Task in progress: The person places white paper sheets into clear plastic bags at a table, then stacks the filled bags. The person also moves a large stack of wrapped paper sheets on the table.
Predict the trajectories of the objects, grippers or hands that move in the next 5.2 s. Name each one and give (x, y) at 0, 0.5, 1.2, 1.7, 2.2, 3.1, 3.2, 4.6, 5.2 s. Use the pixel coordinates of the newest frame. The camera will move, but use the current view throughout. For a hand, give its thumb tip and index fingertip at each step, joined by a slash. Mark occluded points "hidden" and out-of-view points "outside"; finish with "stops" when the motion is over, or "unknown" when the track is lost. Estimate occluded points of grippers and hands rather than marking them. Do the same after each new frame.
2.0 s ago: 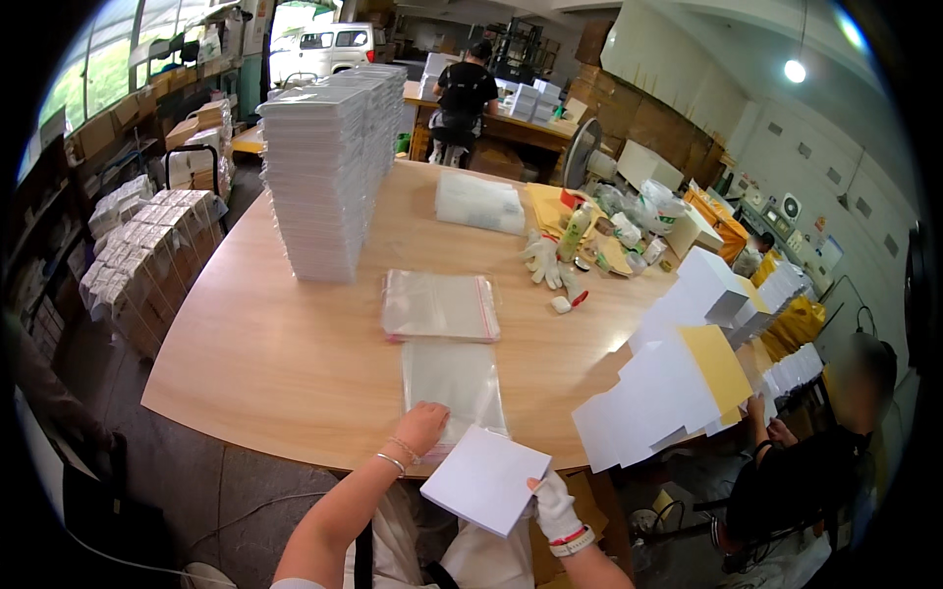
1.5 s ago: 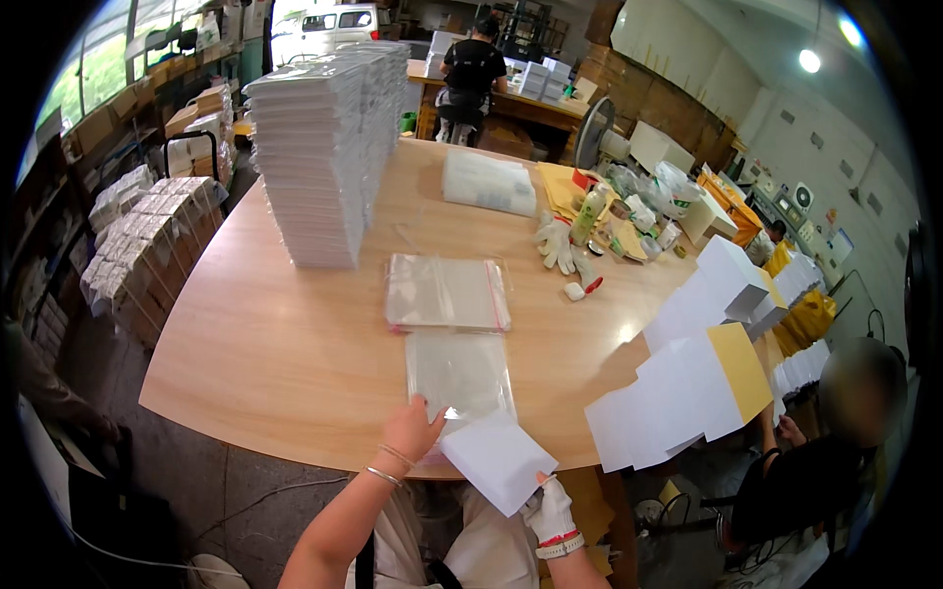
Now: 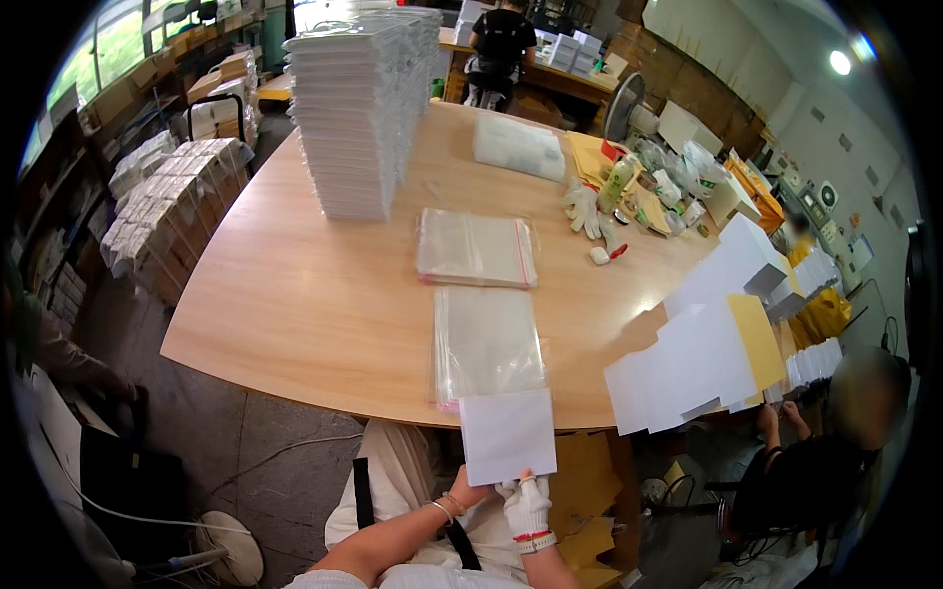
white paper bundle: (507, 436) (512, 420) (502, 395) (502, 395) (502, 395) (494, 403) (493, 402) (311, 358) (310, 360)
clear plastic bag: (505, 423) (512, 427) (499, 405) (495, 409) (489, 410) (487, 404) (487, 403) (309, 358) (310, 360)
yellow paper sheet: (757, 339) (757, 339) (757, 339) (757, 339) (757, 339) (757, 339) (757, 339) (749, 333) (687, 479)
left hand: (495, 478)/(500, 471) (496, 476)/(497, 475) (472, 465)/(451, 424) (454, 465)/(468, 469) (439, 464)/(446, 456) (444, 418)/(437, 416) (447, 420)/(441, 418) (331, 391)/(318, 351) (305, 424)/(304, 400)
right hand: (531, 473)/(529, 465) (525, 459)/(525, 456) (554, 456)/(553, 441) (485, 474)/(489, 469) (604, 495)/(607, 491) (548, 428)/(548, 441) (544, 430)/(545, 443) (757, 374)/(765, 354) (671, 484)/(669, 481)

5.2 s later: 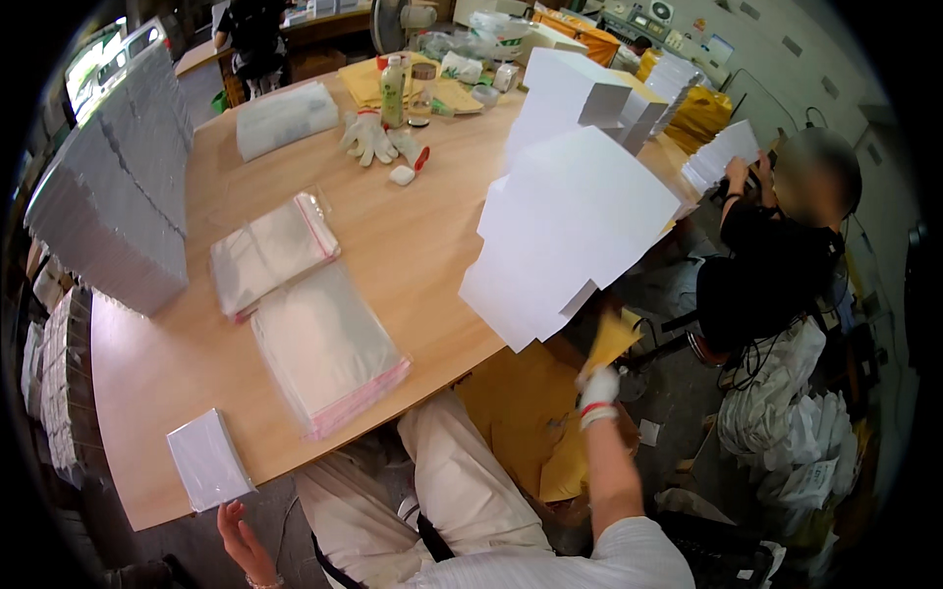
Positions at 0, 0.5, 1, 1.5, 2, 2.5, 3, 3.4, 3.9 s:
white paper bundle: (604, 199) (604, 199) (587, 189) (620, 241) (599, 226) (595, 224) (606, 325) (425, 426) (385, 429)
yellow paper sheet: hidden hidden hidden hidden hidden (556, 303) (495, 372) hidden hidden
left hand: (232, 532)/(216, 512) (271, 528)/(258, 510) (280, 550)/(264, 532) (485, 415)/(483, 402) (590, 317)/(568, 321) (560, 301)/(554, 299) (477, 408)/(469, 397) (328, 387)/(325, 382) (325, 386)/(319, 373)
right hand: (599, 351)/(594, 348) (622, 282)/(638, 254) (635, 262)/(637, 240) (621, 319)/(645, 289) (659, 330)/(672, 315) (660, 269)/(611, 269) (652, 351)/(640, 317) (485, 413)/(465, 386) (436, 402)/(421, 395)

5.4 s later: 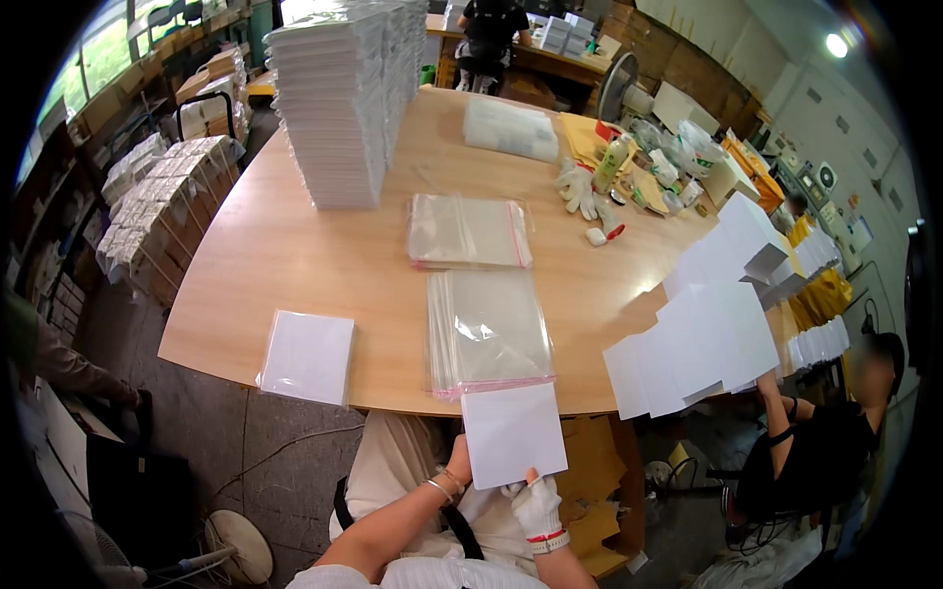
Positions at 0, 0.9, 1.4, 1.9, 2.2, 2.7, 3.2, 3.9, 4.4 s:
white paper bundle: (513, 434) (499, 432) (510, 438) (521, 428) (525, 429) (512, 417) (506, 384) stops
clear plastic bag: (501, 353) (489, 402) (507, 422) (519, 410) (524, 420) (513, 423) (505, 398) (505, 399) (508, 392)
left hand: (495, 448)/(498, 442) (443, 432)/(453, 423) (473, 446)/(475, 436) (471, 450)/(482, 444) (486, 451)/(490, 441) (492, 466)/(495, 460) (475, 454)/(475, 449) (448, 457)/(460, 457) (453, 444)/(457, 436)
right hand: (532, 461)/(527, 454) (522, 462)/(517, 455) (532, 470)/(525, 469) (537, 461)/(529, 461) (538, 464)/(532, 461) (530, 464)/(529, 454) (523, 461)/(516, 458) (610, 463)/(609, 462) (556, 436)/(556, 436)

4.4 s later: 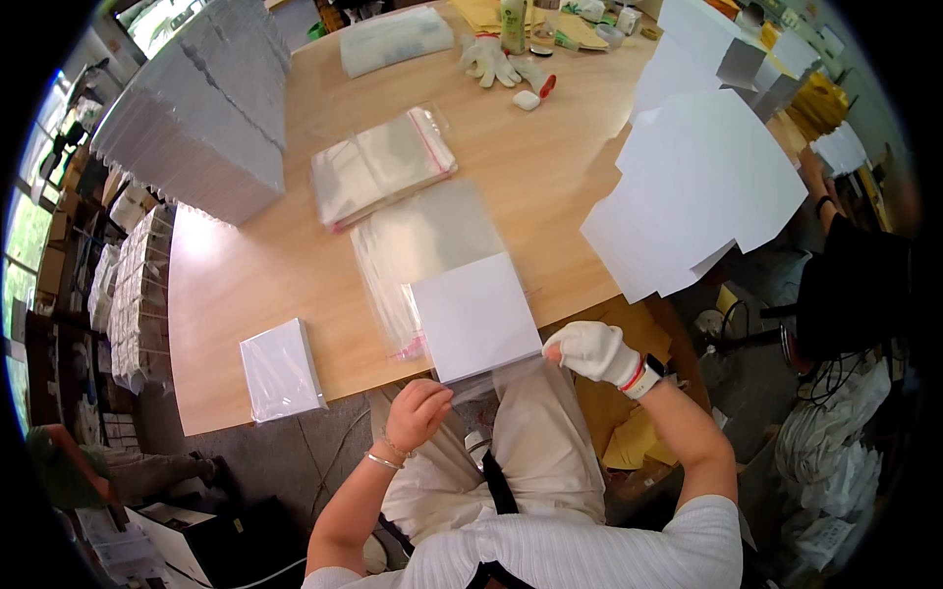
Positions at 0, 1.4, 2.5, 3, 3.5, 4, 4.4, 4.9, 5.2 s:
white paper bundle: (476, 317) (276, 370) stops
clear plastic bag: (479, 325) (275, 371) stops
white paper bundle: (740, 162) (740, 162) (735, 160) (724, 185) (716, 188) (723, 195) (704, 327) (632, 358) (609, 359)
yellow paper sheet: hidden hidden hidden hidden hidden (704, 246) (624, 389) hidden hidden
left hand: (448, 400)/(448, 391) (259, 407)/(251, 386) (276, 399)/(250, 371) (558, 381)/(562, 366) (722, 287)/(708, 278) (693, 287)/(689, 282) (543, 263)/(521, 227) (537, 238)/(530, 223) (437, 301)/(453, 290)
right hand: (557, 354)/(558, 353) (303, 389)/(326, 381) (779, 251)/(791, 230) (743, 307)/(764, 285) (783, 347)/(802, 334) (796, 263)/(768, 242) (745, 390)/(740, 344) (675, 399)/(675, 361) (655, 390)/(642, 356)

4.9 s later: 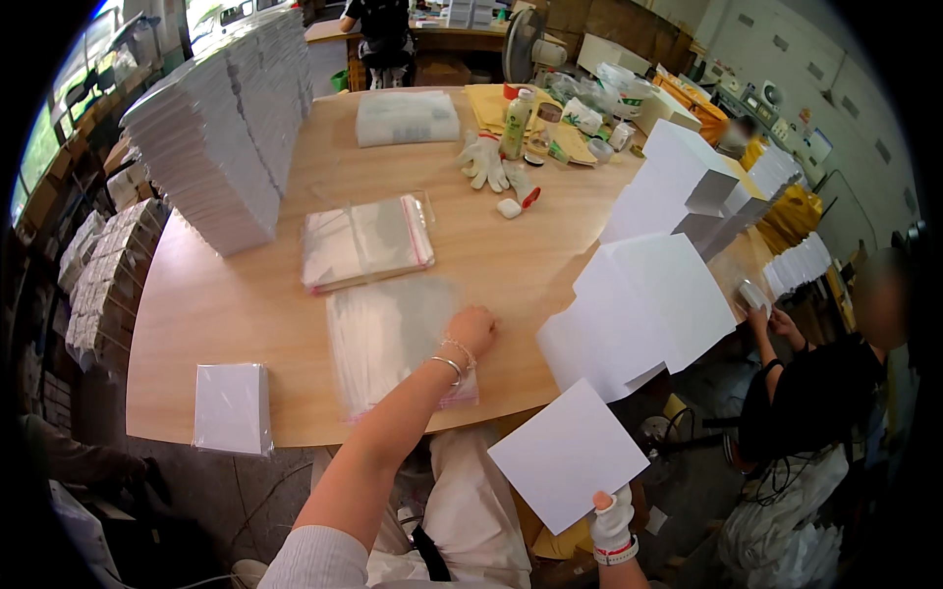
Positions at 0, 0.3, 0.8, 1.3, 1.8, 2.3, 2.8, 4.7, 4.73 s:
white paper bundle: (567, 455) (545, 453) (495, 418) (452, 419) (462, 400) (459, 439) (443, 431) (432, 401) (431, 401)
clear plastic bag: (395, 342) (401, 349) (394, 346) (388, 343) (387, 345) (437, 417) (452, 432) (432, 401) (432, 401)
left hand: (494, 337)/(491, 323) (393, 378)/(409, 371) (394, 405)/(392, 396) (388, 389)/(387, 379) (393, 402)/(394, 395) (447, 448)/(439, 430) (446, 476)/(452, 465) (386, 444)/(383, 444) (383, 439)/(381, 441)
right hand: (602, 493)/(607, 461) (583, 484)/(576, 454) (529, 441)/(524, 415) (497, 430)/(484, 418) (503, 411)/(498, 405) (489, 471)/(484, 460) (468, 473)/(463, 468) (491, 429)/(496, 434) (489, 424)/(495, 432)

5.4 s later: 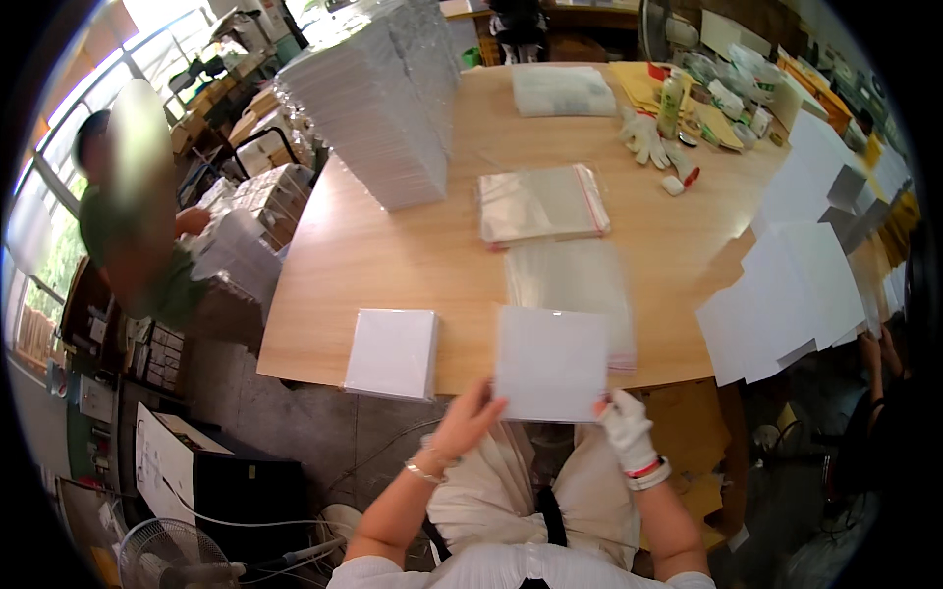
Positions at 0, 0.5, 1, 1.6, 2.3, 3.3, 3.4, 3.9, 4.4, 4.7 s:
white paper bundle: (551, 364) (392, 349) stops
clear plastic bag: (551, 364) (392, 349) stops
white paper bundle: (818, 280) (818, 280) (818, 280) (818, 288) (774, 356) (625, 349) (627, 352) (618, 350) (616, 344) (620, 351)
clear plastic bag: (567, 287) (567, 287) (567, 287) (567, 287) (567, 287) (567, 296) (568, 298) (568, 298) (563, 299) (567, 310)
left hand: (497, 398)/(492, 380) (361, 361)/(347, 334) (399, 363)/(395, 332) (462, 387)/(457, 355) (563, 332)/(563, 330) (559, 321)/(548, 305) (562, 324)/(543, 316) (558, 330)/(547, 333) (551, 340)/(551, 336) (550, 357)/(545, 335)
right hand: (594, 400)/(593, 406) (429, 372)/(440, 383) (546, 369)/(543, 381) (859, 348)/(834, 337) (805, 383)/(795, 361) (661, 362)/(655, 364) (662, 366)/(657, 369) (661, 360)/(652, 361) (655, 352)/(647, 352) (652, 369)/(644, 361)

